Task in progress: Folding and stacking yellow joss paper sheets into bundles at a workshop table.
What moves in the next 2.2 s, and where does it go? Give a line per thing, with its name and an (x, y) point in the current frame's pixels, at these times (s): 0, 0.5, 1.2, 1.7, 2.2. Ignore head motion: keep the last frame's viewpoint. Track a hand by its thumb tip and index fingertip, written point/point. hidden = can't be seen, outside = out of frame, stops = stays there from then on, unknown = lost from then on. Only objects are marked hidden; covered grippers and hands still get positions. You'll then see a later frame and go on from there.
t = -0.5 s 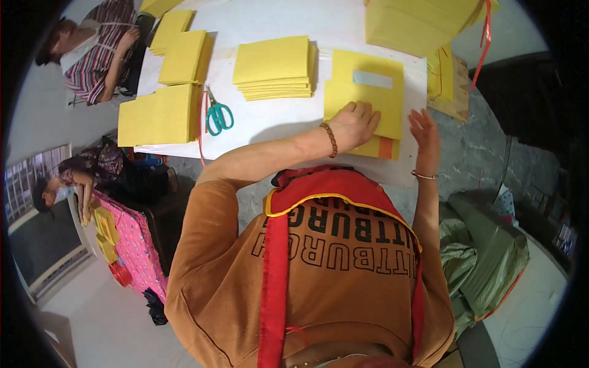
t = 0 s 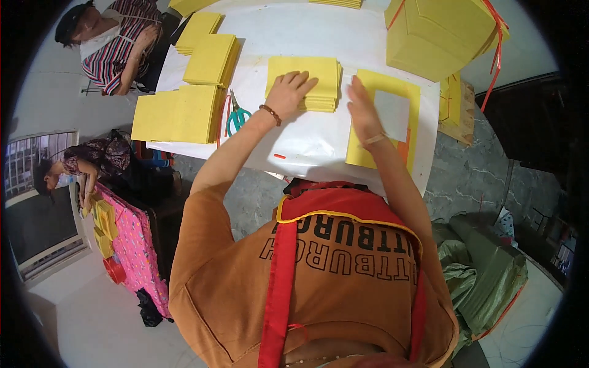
stack of folded yellow joss paper: (305, 90) (310, 86) (296, 74) (325, 46) (323, 42)
left hand: (300, 96)/(315, 77) (295, 84)/(272, 81) (276, 78)/(267, 71) (311, 78)/(293, 41) (313, 72)/(301, 45)
right hand: (348, 90)/(347, 78) (328, 94)/(333, 84) (321, 83)/(324, 70) (349, 75)/(358, 31) (341, 65)/(350, 31)

